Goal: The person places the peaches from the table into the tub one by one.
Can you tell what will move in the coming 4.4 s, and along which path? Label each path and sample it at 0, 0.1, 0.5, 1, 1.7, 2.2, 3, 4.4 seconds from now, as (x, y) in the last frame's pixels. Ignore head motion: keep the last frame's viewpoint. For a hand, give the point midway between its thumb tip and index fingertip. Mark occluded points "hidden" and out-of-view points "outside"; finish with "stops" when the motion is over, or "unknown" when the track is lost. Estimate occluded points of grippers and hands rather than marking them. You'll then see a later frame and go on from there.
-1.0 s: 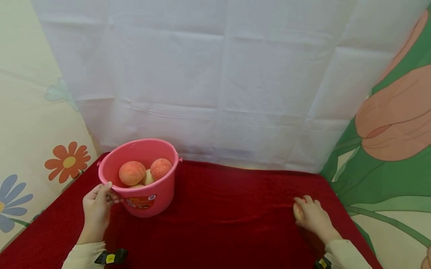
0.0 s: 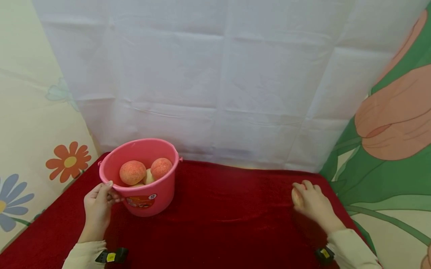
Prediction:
pink and yellow peach: (300, 197) (300, 195) (301, 190) (302, 181) (296, 173) (291, 166) (285, 153) (254, 143)
right hand: (299, 198) (299, 197) (299, 191) (299, 184) (293, 175) (288, 170) (282, 157) (249, 147)

